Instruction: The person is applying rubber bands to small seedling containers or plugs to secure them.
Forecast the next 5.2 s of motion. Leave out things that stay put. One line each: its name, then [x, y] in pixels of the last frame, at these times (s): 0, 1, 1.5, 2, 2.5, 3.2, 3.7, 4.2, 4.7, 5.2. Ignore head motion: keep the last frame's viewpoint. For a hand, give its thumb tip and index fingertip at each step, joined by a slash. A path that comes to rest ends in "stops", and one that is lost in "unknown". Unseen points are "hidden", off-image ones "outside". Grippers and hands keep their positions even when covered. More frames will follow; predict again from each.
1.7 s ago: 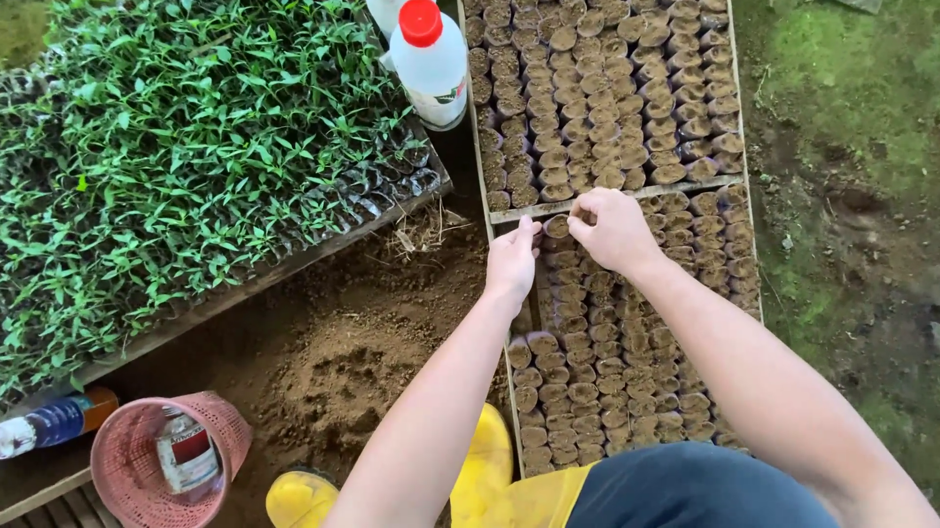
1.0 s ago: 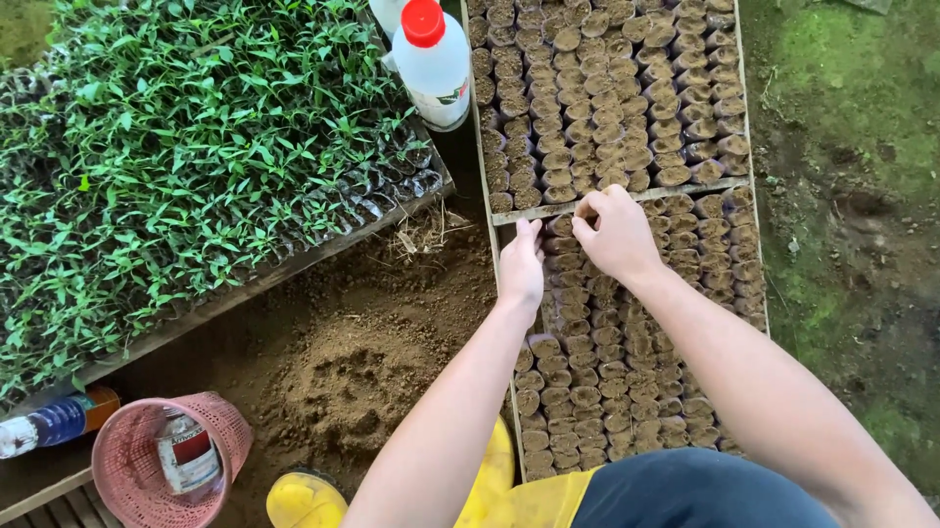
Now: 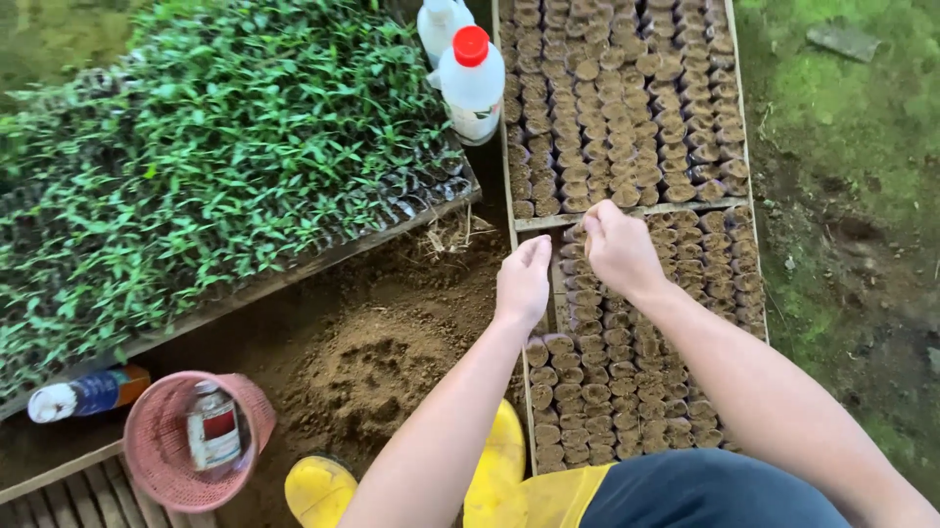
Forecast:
small clear plastic seedling bag: hidden hidden hidden hidden [205, 416] [229, 467] [259, 442] [230, 456] [261, 438] [281, 424]
left hand: [548, 240]/[550, 234] [181, 398]/[193, 383] [217, 444]/[237, 426] [255, 431]/[259, 423] [184, 420]/[192, 414] [218, 458]/[219, 458] [259, 440]/[263, 435] [222, 466]/[209, 465] [241, 440]/[231, 449] [266, 420]/[259, 425]
right hand: [584, 222]/[580, 231] [210, 415]/[227, 401] [224, 428]/[236, 410] [261, 424]/[273, 409] [272, 444]/[290, 428] [236, 480]/[234, 480] [260, 460]/[251, 457] [235, 464]/[238, 441] [263, 448]/[238, 426] [278, 445]/[246, 413]

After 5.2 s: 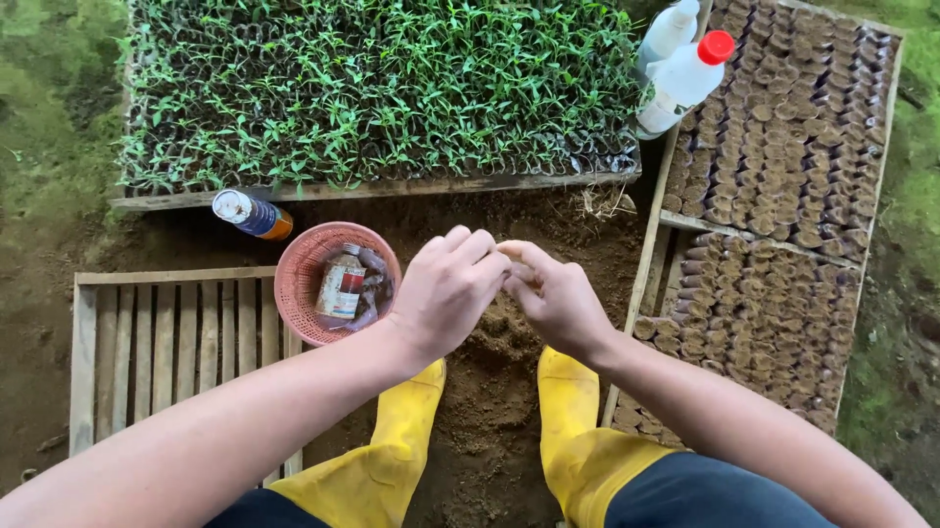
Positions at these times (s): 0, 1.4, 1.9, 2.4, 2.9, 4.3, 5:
small clear plastic seedling bag: [519, 271] [503, 278] [500, 284] [502, 289] [503, 290] [497, 289] [512, 293]
left hand: [500, 267]/[497, 268] [476, 285]/[493, 281] [476, 303]/[494, 292] [477, 316]/[488, 306] [480, 314]/[485, 310] [478, 314]/[484, 306] [496, 316]/[503, 310]
right hand: [512, 287]/[497, 252] [506, 290]/[498, 287] [503, 329]/[498, 306] [527, 295]/[506, 280] [523, 295]/[497, 276] [512, 291]/[482, 281] [518, 299]/[486, 276]

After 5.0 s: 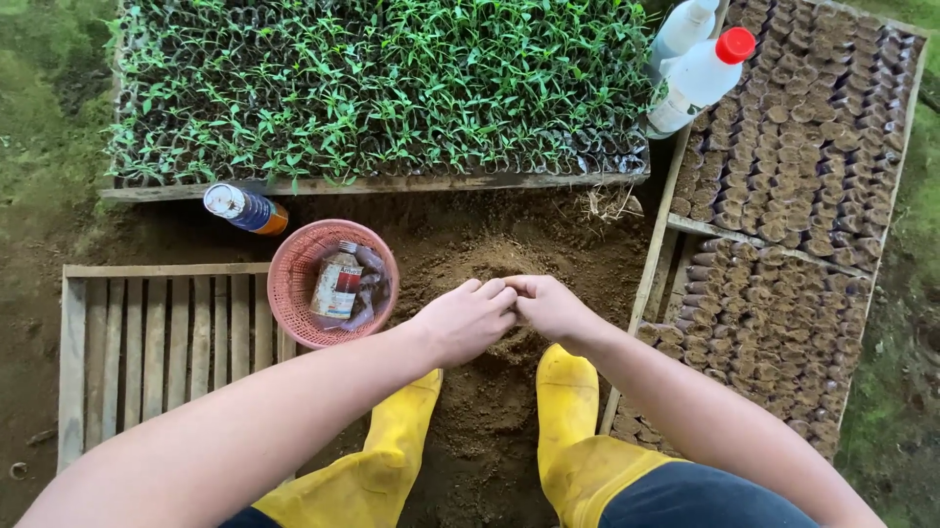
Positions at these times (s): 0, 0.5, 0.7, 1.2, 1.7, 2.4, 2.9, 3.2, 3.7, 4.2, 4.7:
small clear plastic seedling bag: [514, 298] [502, 290] [496, 297] [510, 298] [518, 296] [515, 302] [504, 296] [490, 288] [491, 287] [494, 294] [493, 299]
left hand: [498, 322]/[505, 315] [481, 253]/[490, 251] [473, 248]/[510, 268] [480, 231]/[529, 277] [487, 231]/[535, 282] [485, 237]/[536, 290] [465, 229]/[522, 281] [459, 227]/[513, 273] [462, 229]/[511, 276] [479, 244]/[513, 279] [482, 242]/[517, 280]
right hand: [521, 305]/[488, 280] [523, 295]/[492, 272] [503, 296]/[488, 280] [519, 295]/[523, 281] [515, 303]/[532, 287] [516, 311]/[530, 288] [517, 272]/[524, 280] [516, 306]/[510, 311] [513, 324]/[505, 319] [526, 296]/[512, 298] [508, 300]/[492, 301]

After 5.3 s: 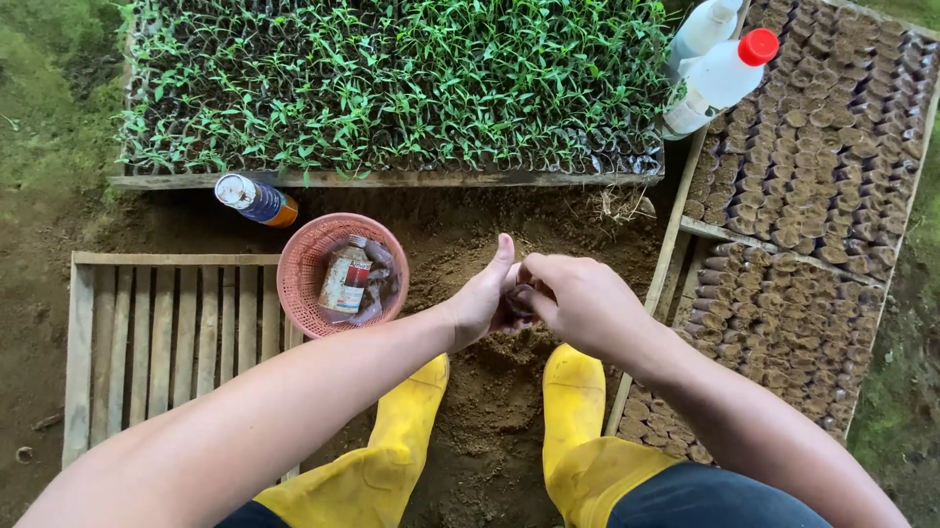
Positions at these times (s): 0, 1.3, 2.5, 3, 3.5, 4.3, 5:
small clear plastic seedling bag: [517, 299] [528, 288] [523, 287] [513, 285] [502, 274] [507, 284] [507, 297]
left hand: [503, 237]/[545, 282] [559, 303]/[556, 296] [553, 300]/[555, 290] [537, 299]/[544, 288] [534, 290]/[529, 276] [529, 298]/[517, 292] [526, 298]/[512, 303]
right hand: [531, 298]/[530, 288] [540, 282]/[539, 276] [542, 251]/[543, 255] [529, 343]/[532, 322] [527, 314]/[528, 306] [527, 279]/[507, 273] [525, 294]/[514, 304]

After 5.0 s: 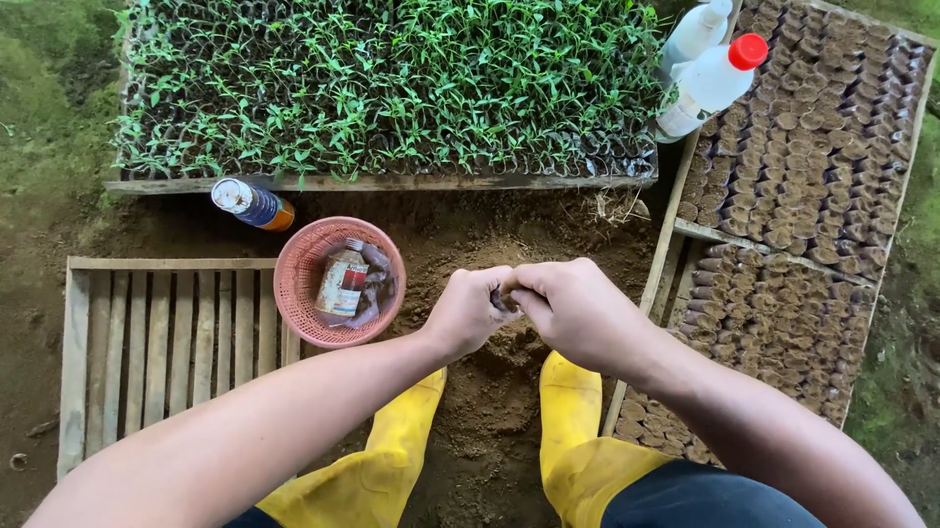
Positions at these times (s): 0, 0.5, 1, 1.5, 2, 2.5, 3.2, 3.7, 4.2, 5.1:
left hand: [523, 299]/[509, 304] [527, 322]/[535, 312] [535, 329]/[544, 311] [533, 307]/[541, 296] [540, 313]/[546, 296] [542, 319]/[548, 302] [531, 317]/[537, 303] [538, 311]/[539, 299] stops
right hand: [522, 294]/[511, 304] [536, 291]/[510, 299] [559, 296]/[531, 310] [523, 300]/[533, 277] [530, 297]/[522, 265] [522, 301]/[519, 278] [520, 304]/[525, 270] [537, 264]/[535, 277] [516, 342]/[528, 336] [534, 313]/[530, 312]

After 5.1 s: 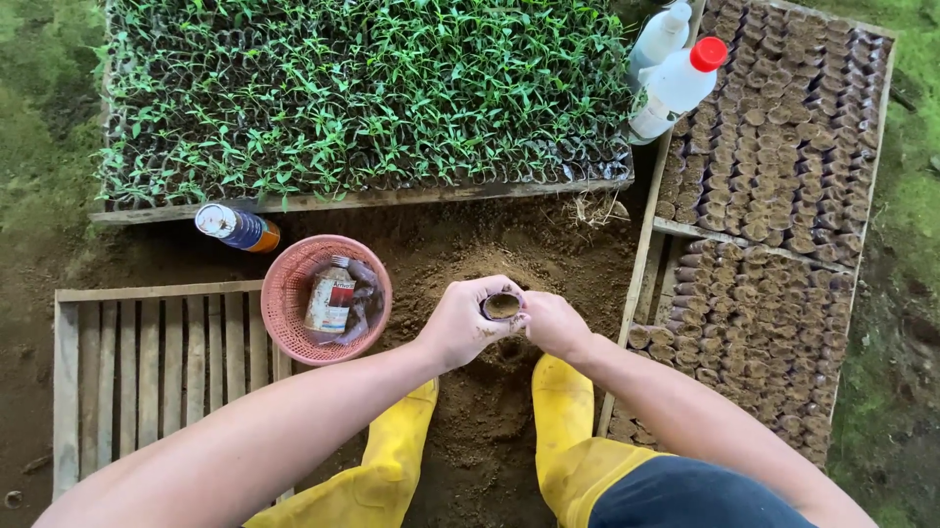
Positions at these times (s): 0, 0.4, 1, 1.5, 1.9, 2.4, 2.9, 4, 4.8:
small clear plastic seedling bag: [499, 307] [493, 305] [467, 307] [461, 306] [456, 306] [443, 303] [446, 304] [474, 312] [495, 319]
left hand: [525, 317]/[528, 303] [517, 317]/[518, 306] [493, 319]/[494, 308] [485, 317]/[488, 306] [480, 317]/[483, 306] [468, 311]/[467, 299] [469, 315]/[471, 303] [495, 321]/[499, 310] [518, 330]/[523, 319]
right hand: [523, 317]/[520, 317] [511, 313]/[511, 318] [510, 308]/[513, 308] [513, 303]/[525, 309] [500, 310]/[498, 305] [514, 291]/[497, 288] [481, 302]/[479, 308] [519, 291]/[508, 293] [543, 305]/[526, 296]

